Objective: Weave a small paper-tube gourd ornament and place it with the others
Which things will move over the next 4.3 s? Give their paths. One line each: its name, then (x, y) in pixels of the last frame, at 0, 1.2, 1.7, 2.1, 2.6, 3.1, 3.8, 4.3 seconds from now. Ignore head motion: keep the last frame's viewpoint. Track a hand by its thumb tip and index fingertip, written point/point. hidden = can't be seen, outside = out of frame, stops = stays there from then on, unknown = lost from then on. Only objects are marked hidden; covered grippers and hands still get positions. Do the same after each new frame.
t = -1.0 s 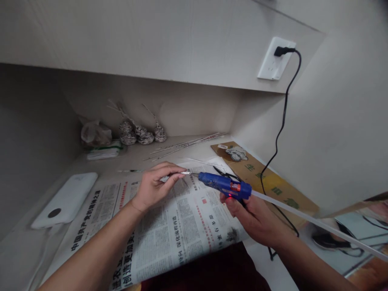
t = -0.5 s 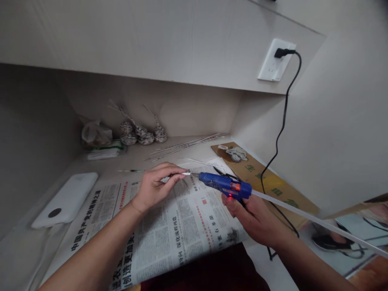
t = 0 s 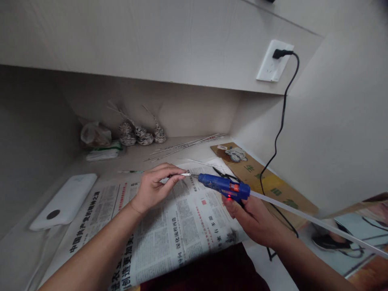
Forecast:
blue hot glue gun: (224, 186) (225, 186) (225, 187) (225, 187) (242, 171) (273, 178) (261, 171) (262, 172)
long rolled newspaper tube: (155, 172) (155, 172) (155, 172) (156, 172) (151, 172) (147, 173) (143, 172) (136, 169)
left hand: (181, 178)/(187, 174) (182, 178)/(187, 175) (181, 178)/(187, 175) (182, 179)/(188, 176) (181, 179)/(186, 175) (181, 180)/(187, 175) (180, 178)/(184, 173) (176, 173)/(180, 169)
right hand: (226, 200)/(229, 210) (228, 200)/(221, 203) (227, 200)/(223, 206) (227, 199)/(223, 204) (242, 180)/(238, 182) (275, 186)/(276, 182) (264, 173)/(260, 169) (215, 165)/(213, 164)

